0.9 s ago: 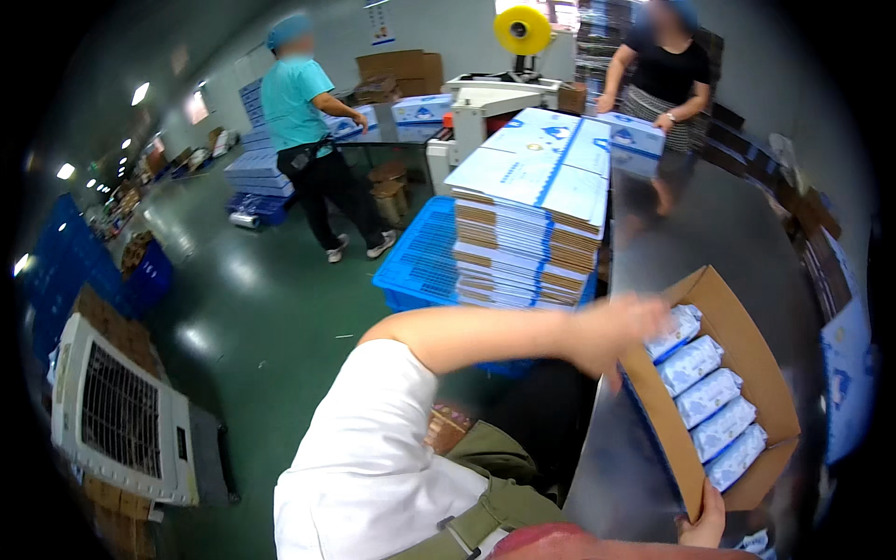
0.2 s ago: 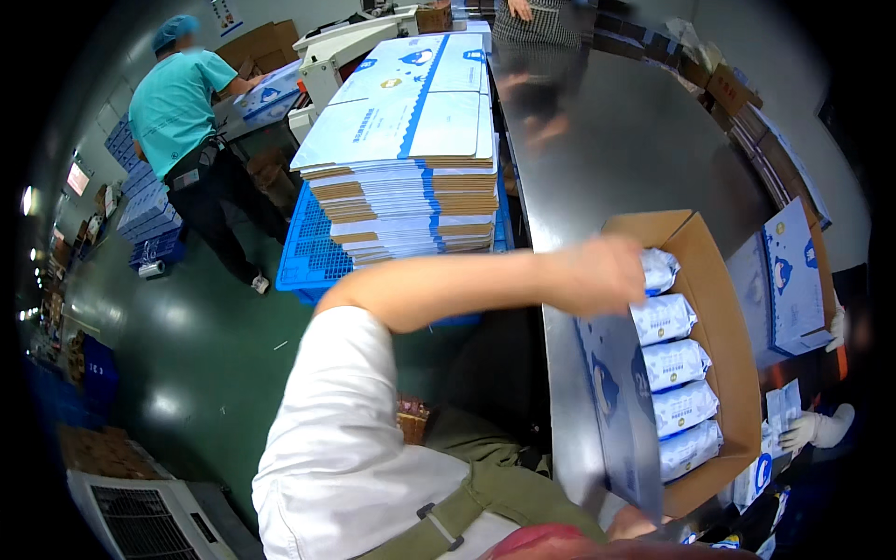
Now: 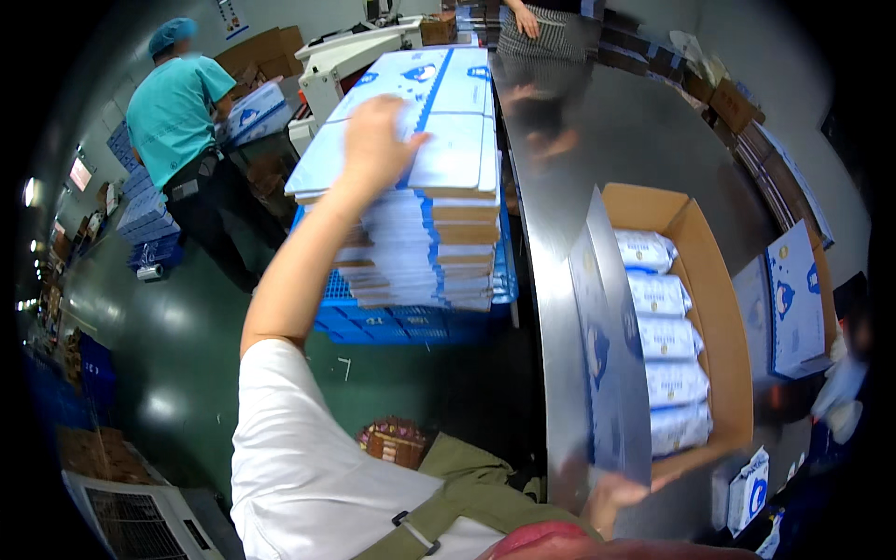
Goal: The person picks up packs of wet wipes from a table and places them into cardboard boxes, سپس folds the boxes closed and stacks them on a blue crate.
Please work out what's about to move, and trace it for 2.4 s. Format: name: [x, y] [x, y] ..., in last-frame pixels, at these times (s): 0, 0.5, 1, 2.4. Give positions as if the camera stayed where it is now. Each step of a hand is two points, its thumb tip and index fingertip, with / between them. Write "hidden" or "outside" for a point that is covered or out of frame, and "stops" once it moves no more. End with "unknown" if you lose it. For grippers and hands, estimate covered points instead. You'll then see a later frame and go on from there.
blue and white carton of wet wipes: [658, 336] [586, 77] stops
empty blue and white cardboard box: [406, 119] [415, 125] [407, 111] [669, 364]
left hand: [424, 146]/[403, 119] [357, 139]/[319, 148] [339, 119]/[309, 126] [644, 328]/[653, 283]
right hand: [661, 444]/[685, 413] [568, 376]/[583, 346] [565, 373]/[579, 348] [775, 419]/[792, 400]

